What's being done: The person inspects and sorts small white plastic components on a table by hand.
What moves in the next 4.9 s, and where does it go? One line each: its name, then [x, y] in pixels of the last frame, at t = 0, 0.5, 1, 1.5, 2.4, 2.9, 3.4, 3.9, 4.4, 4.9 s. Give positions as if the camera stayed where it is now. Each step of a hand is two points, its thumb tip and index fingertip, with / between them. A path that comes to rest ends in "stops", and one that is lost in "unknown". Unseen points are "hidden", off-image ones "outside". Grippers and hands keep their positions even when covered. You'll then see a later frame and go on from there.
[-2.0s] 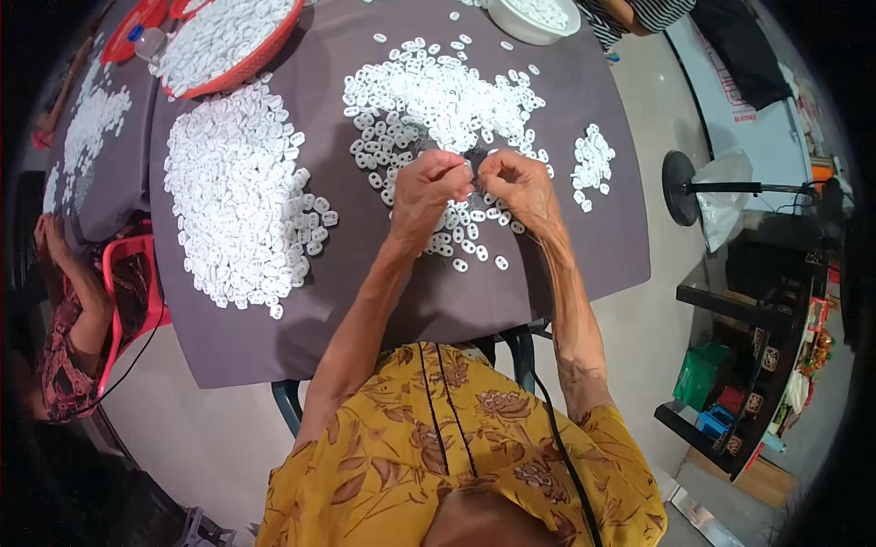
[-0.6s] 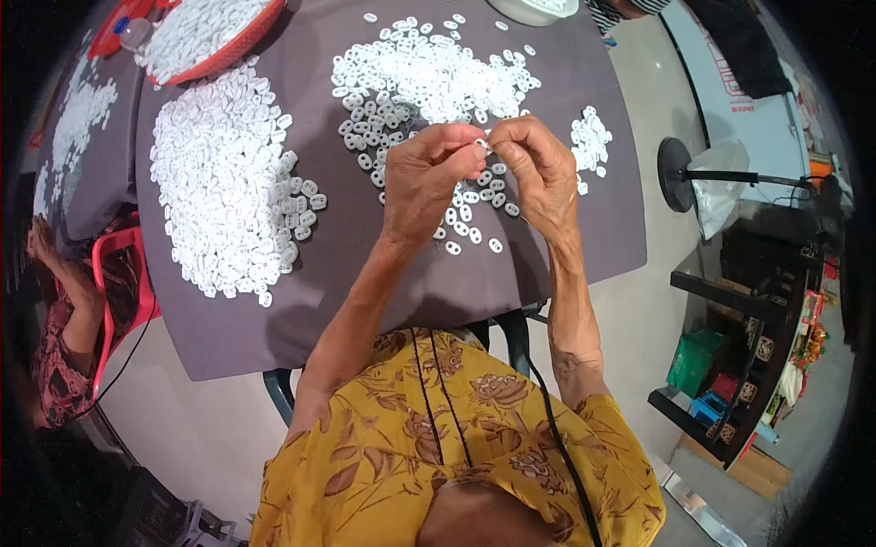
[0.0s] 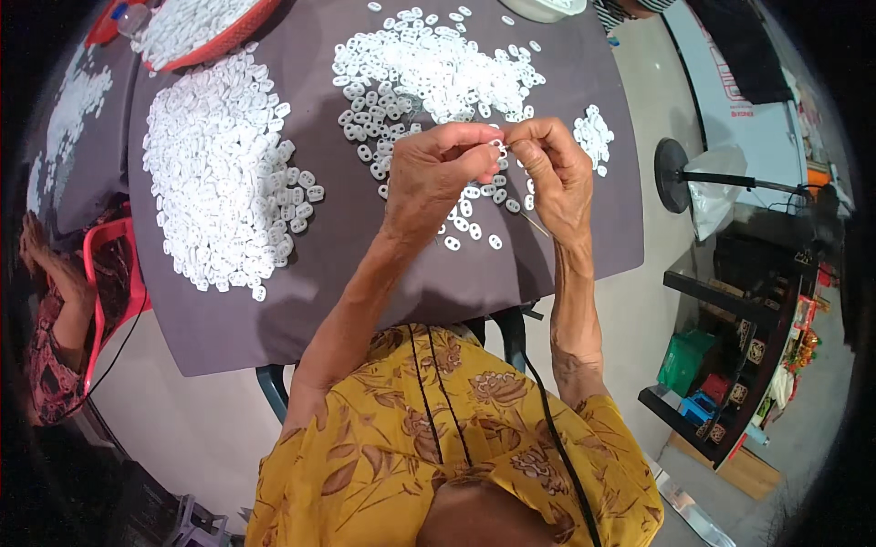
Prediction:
white oval plastic base piece: [497, 144] [497, 145] [496, 149] [490, 138] [453, 127] [479, 140] [490, 144] [493, 145] [500, 144] [498, 151]
white oval two-hole plastic cover: hidden hidden hidden hidden [500, 164] [520, 143] [512, 139] [502, 146] [511, 144] [507, 155]
left hand: [490, 151]/[497, 137] [492, 152]/[499, 138] [489, 153]/[498, 142] [484, 145]/[489, 133] [452, 130]/[455, 129] [474, 143]/[478, 145] [487, 145]/[493, 148] stops
right hand: [516, 142]/[511, 144] [516, 144]/[511, 145] [511, 143]/[508, 149] [515, 139]/[507, 138] [516, 161]/[511, 152] [520, 147]/[510, 136] [518, 150]/[509, 125] [506, 158]/[506, 144] [519, 152]/[520, 140] [509, 162]/[510, 148]

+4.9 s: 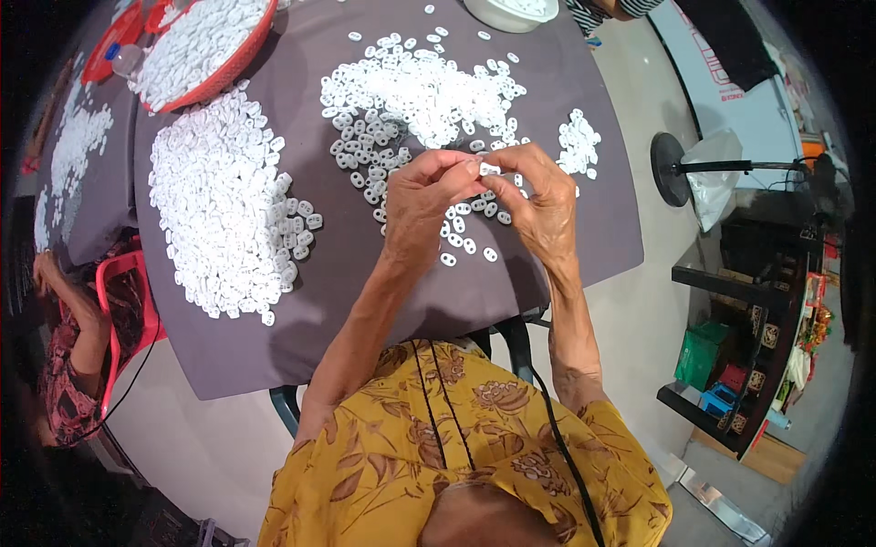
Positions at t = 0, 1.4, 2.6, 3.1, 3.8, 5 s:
right hand: [492, 177]/[492, 163] [499, 158]/[498, 145] [487, 177]/[490, 156] [476, 185]/[481, 159] [469, 190]/[480, 164] [469, 190]/[481, 176]

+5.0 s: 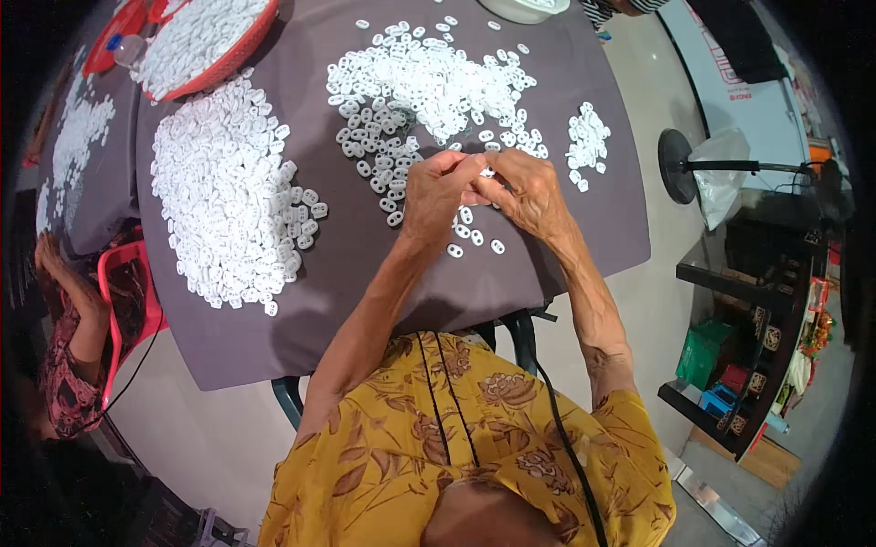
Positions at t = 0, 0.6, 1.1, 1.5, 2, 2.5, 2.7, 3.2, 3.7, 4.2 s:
white oval plastic base piece: hidden hidden hidden hidden [437, 167] [440, 168] [463, 157] [449, 156] stops
left hand: [477, 158]/[484, 171] [481, 159]/[488, 172] [364, 168]/[369, 168] [284, 222]/[272, 211] [435, 173]/[432, 163] [437, 169]/[432, 160] [463, 159]/[463, 165] [446, 155]/[449, 154] stops
right hand: [476, 180]/[489, 167] [479, 182]/[490, 170] [509, 159]/[509, 150] [475, 151]/[466, 147] [463, 158]/[459, 153] [471, 165]/[474, 161] [475, 163]/[476, 157] [506, 159]/[500, 151] [480, 158]/[479, 152] [480, 156]/[478, 150]

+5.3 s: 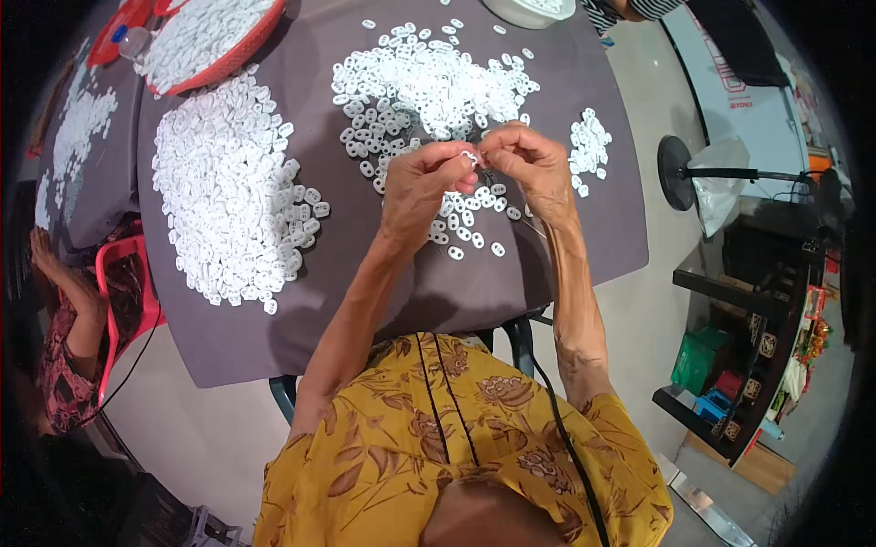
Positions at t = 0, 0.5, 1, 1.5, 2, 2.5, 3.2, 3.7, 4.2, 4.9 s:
white oval plastic base piece: [469, 157] [476, 161] [474, 162] [474, 163] [482, 172] [479, 163] [479, 167] [485, 177] [479, 160] [482, 165]
left hand: [465, 160]/[473, 154] [473, 168]/[480, 156] [472, 172]/[478, 157] [474, 169]/[478, 157] [474, 172]/[480, 167] [479, 166]/[478, 159] [477, 171]/[481, 164] [477, 174]/[482, 168] [475, 165]/[479, 160] [479, 166]/[484, 165]
right hand: [489, 156]/[485, 152] [491, 160]/[488, 144] [488, 164]/[483, 152] [490, 166]/[484, 153] [493, 171]/[487, 160] [494, 164]/[490, 157] [497, 164]/[489, 160] [491, 180]/[486, 174] [489, 170]/[486, 168] [495, 165]/[491, 164]

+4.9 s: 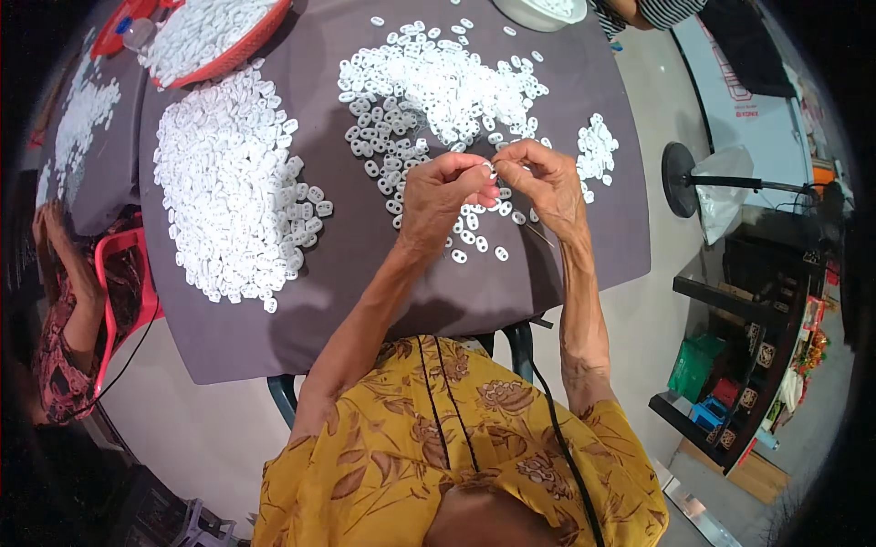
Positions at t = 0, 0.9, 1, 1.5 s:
white oval plastic base piece: [489, 168] [433, 137] [437, 139] [444, 146]
left hand: [486, 169]/[491, 168] [425, 138]/[430, 134] [428, 139]/[433, 137] [438, 143]/[442, 142]
right hand: [502, 169]/[498, 167] [514, 147]/[511, 137] [510, 143]/[508, 131] [506, 158]/[508, 149]

